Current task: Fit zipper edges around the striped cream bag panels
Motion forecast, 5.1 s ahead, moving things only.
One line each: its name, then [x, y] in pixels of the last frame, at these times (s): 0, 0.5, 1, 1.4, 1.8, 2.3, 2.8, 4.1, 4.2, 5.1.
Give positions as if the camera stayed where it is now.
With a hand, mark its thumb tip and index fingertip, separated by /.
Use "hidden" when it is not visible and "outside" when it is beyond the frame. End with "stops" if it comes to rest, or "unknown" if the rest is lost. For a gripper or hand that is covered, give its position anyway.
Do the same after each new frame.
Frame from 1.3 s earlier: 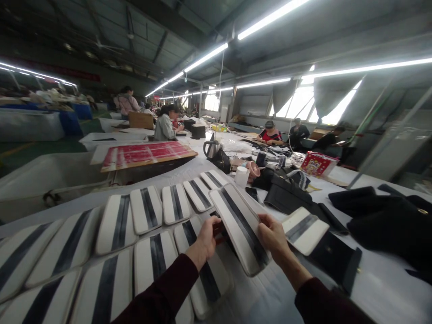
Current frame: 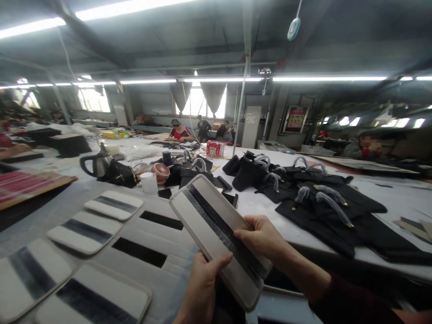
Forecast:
cream panel with dark stripe: [219, 234] [240, 232] [254, 236] [256, 239] [248, 233] [249, 231] [258, 233] [286, 205] [264, 186] [315, 229]
left hand: [230, 250]/[226, 236] [250, 248]/[246, 236] [259, 255]/[258, 238] [249, 249]/[255, 243] [254, 254]/[253, 236] [264, 275]/[265, 252] [273, 277]/[271, 248] [299, 230]/[302, 210] [262, 199]/[262, 186] unknown
right hand: [236, 236]/[236, 235] [255, 232]/[254, 233] [269, 238]/[264, 237] [262, 227]/[258, 226] [264, 248]/[251, 242] [276, 269]/[262, 266] [283, 235]/[261, 226] [336, 171]/[297, 185] [339, 170]/[306, 189] [331, 224]/[343, 215]

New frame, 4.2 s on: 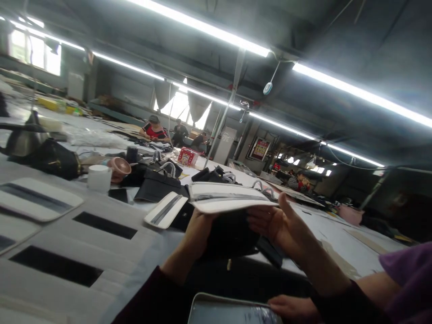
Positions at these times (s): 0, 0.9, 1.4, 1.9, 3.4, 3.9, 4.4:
cream panel with dark stripe: [229, 198] [258, 235] [252, 247] [252, 252] outside outside outside
black bag body with cream lining: [235, 312] [235, 312] [235, 312] [235, 312] outside outside outside
right hand: [278, 194]/[257, 204] [268, 231]/[276, 226] [268, 245]/[272, 239] [266, 256]/[270, 251] [248, 315]/[255, 307] [243, 323]/[242, 316] [239, 319]/[238, 308]

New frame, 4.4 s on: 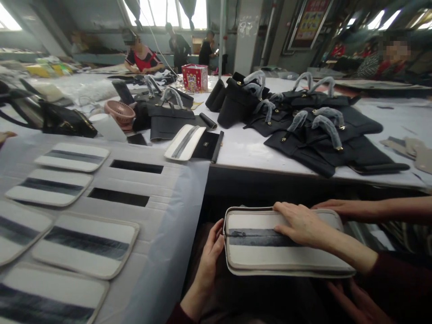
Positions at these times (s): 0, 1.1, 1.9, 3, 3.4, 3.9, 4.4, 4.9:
black bag body with cream lining: [283, 261] [289, 252] [285, 250] [287, 253] [288, 254] [289, 256] [287, 255] [285, 257]
left hand: [220, 232]/[223, 221] [225, 237]/[223, 234] [225, 236]/[223, 233] [228, 236]/[220, 232] [228, 239]/[222, 235] [222, 234]/[224, 238] stops
right hand: [277, 225]/[276, 217] [255, 246]/[244, 236] [251, 247]/[234, 234] [246, 250]/[233, 235] [246, 249]/[233, 234] [246, 252]/[234, 236] [249, 251]/[234, 237] [252, 252]/[235, 238]

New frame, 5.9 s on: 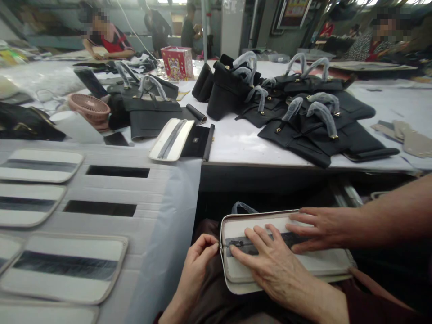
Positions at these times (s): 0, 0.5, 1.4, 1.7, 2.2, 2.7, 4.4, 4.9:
cream panel with dark stripe: [286, 243] [287, 243] [286, 244] [285, 248] [286, 244] [290, 248] [292, 250] [293, 253]
left hand: [218, 243]/[218, 248] [219, 244]/[219, 248] [249, 230]/[256, 234] [256, 228]/[261, 233] [254, 231]/[259, 232] [255, 235]/[267, 229] [260, 240]/[264, 239] [266, 244]/[267, 238]
right hand: [249, 264]/[232, 247] [250, 263]/[232, 247] [251, 271]/[234, 248] [260, 284]/[256, 258] [255, 273]/[244, 258] [257, 280]/[242, 261] [297, 291]/[279, 274] [297, 306]/[273, 278]

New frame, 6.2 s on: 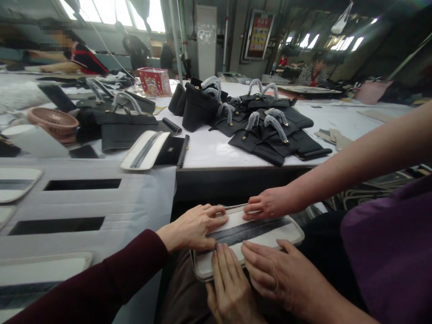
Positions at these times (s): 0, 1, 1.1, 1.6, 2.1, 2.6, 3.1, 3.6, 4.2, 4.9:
cream panel with dark stripe: [246, 232] [242, 232] [241, 233] [240, 232] [239, 231] [243, 233] [238, 235] [241, 233] [239, 231] [237, 229]
left hand: [214, 242]/[232, 223] [205, 238]/[227, 222] [205, 237]/[227, 222] [205, 236]/[227, 221] [205, 236]/[226, 221] [207, 240]/[227, 223] [215, 235]/[229, 223] [232, 220]/[235, 221] [248, 229]/[261, 226] [260, 228]/[264, 223]
right hand: [270, 249]/[241, 239] [232, 250]/[219, 236] [216, 271]/[211, 243] [214, 273]/[196, 252] [205, 272]/[197, 254] [206, 274]/[197, 254] [198, 266]/[197, 251] [258, 234]/[257, 222] [261, 250]/[259, 222] [261, 250]/[255, 220]

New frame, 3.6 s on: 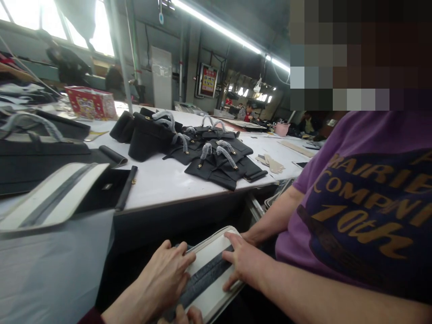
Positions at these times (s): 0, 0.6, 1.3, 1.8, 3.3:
left hand: [187, 269]/[191, 269] [205, 275]/[219, 265] [218, 268]/[223, 259] [222, 276]/[226, 258] [221, 272]/[226, 252]
right hand: [219, 274]/[216, 259] [222, 295]/[219, 257] [222, 296]/[215, 257] [221, 291]/[214, 256] [239, 311]/[224, 293]

